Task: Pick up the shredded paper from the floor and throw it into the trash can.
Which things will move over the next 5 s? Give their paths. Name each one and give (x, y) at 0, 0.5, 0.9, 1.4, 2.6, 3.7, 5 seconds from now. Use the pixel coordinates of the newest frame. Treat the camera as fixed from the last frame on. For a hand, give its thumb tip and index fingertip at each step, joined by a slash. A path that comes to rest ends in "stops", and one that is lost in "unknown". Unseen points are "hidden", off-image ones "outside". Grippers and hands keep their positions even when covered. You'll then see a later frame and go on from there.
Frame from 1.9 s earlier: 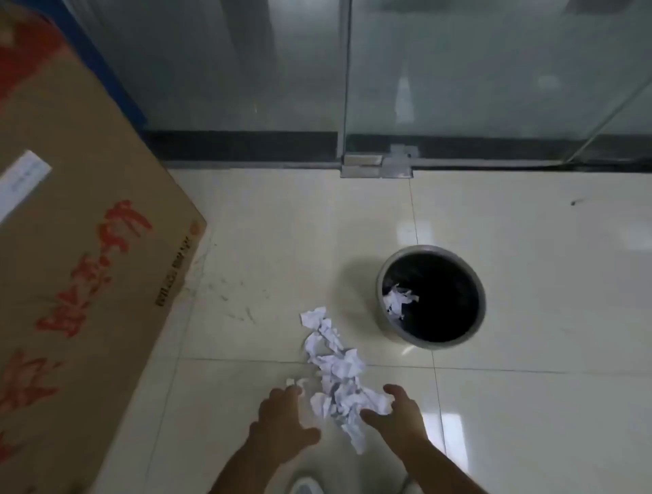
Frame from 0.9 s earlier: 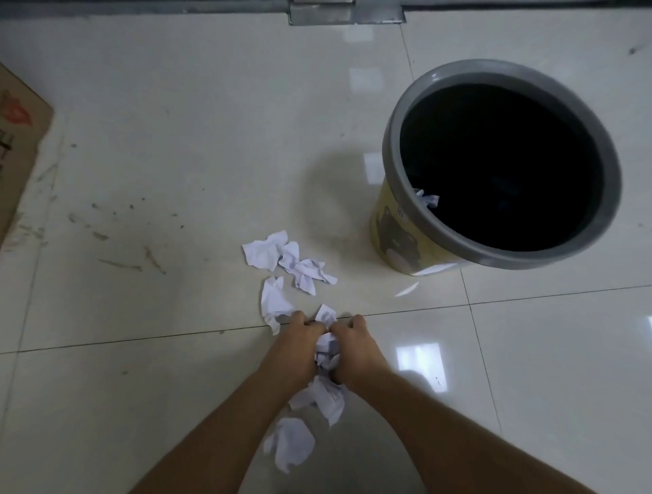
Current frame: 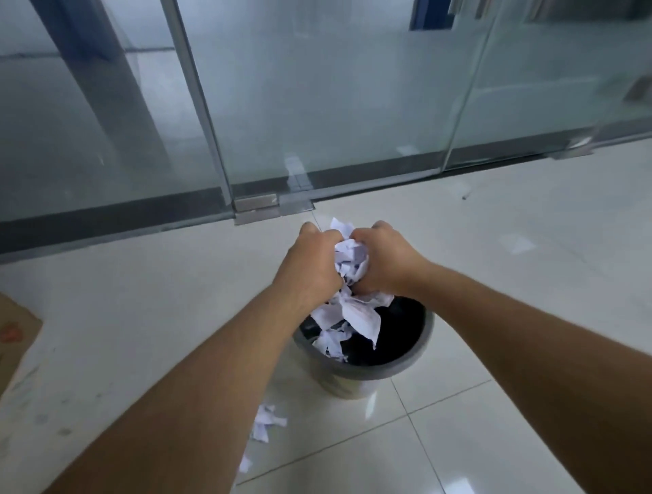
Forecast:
large bunch of white paper scraps: (351, 280) (357, 320) (355, 341) stops
small bunch of white paper scraps: (263, 426) (263, 426) (263, 426) (263, 426) (230, 389) hidden hidden
pointed white paper scrap: hidden hidden (226, 375) (226, 375) (226, 375) (226, 375) (238, 398)
left hand: (330, 270)/(342, 252) (361, 320)/(358, 273) (284, 279)/(287, 276) (244, 351)/(246, 346) (217, 406)/(213, 384) (280, 312)/(264, 256) (232, 395)/(226, 393)
right hand: (355, 278)/(358, 262) (376, 327)/(367, 264) (297, 286)/(290, 252) (236, 375)/(228, 352) (227, 395)/(228, 368) (268, 348)/(263, 303) outside

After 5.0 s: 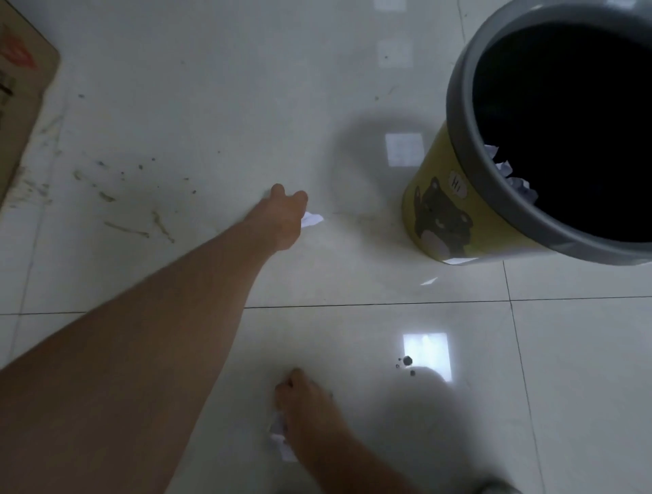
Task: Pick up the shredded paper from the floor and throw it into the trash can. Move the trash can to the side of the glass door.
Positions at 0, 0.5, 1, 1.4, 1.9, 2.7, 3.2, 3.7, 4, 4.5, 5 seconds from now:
yellow trash can with gray rim: (550, 143) (550, 143) (550, 143) (550, 143) (581, 144) hidden hidden hidden hidden hidden hidden
large bunch of white paper scraps: (511, 178) (511, 178) (511, 178) (511, 178) (520, 191) hidden hidden hidden hidden hidden hidden
pointed white paper scrap: (309, 219) (343, 9) hidden hidden hidden hidden hidden hidden hidden hidden hidden
broad white paper scrap: (282, 436) (323, 252) outside hidden hidden hidden hidden hidden hidden hidden hidden
left hand: (300, 213)/(292, 208) (323, 62)/(307, 71) outside (632, 53)/outside (515, 73)/(503, 26) unknown
right hand: (286, 421)/(286, 402) (343, 233)/(319, 213) outside outside outside unknown

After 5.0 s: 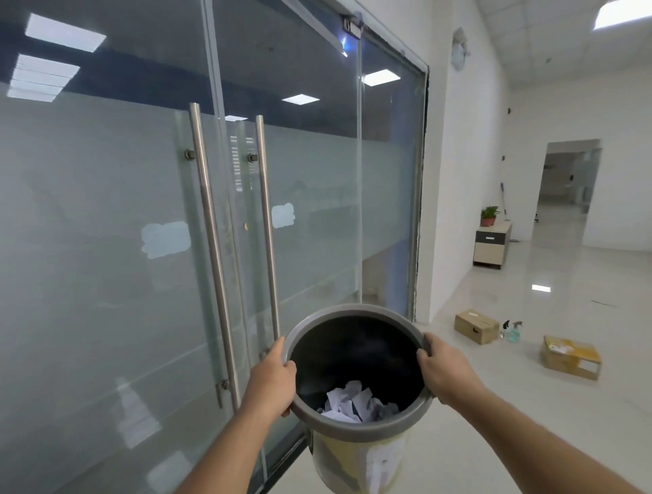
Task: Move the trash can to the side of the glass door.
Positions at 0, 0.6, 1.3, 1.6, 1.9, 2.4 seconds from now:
yellow trash can with gray rim: (357, 387) (385, 326) (381, 322) (378, 395) (379, 487) outside
large bunch of white paper scraps: (357, 405) (386, 337) (381, 333) (376, 409) outside outside
left hand: (292, 359)/(285, 331) (336, 309)/(332, 292) (341, 314)/(336, 302) (343, 391)/(336, 376) (346, 482)/(340, 465) outside
right hand: (420, 346)/(414, 345) (430, 304)/(426, 303) (415, 308)/(412, 307) (410, 387)/(407, 382) (409, 478)/(406, 473) outside

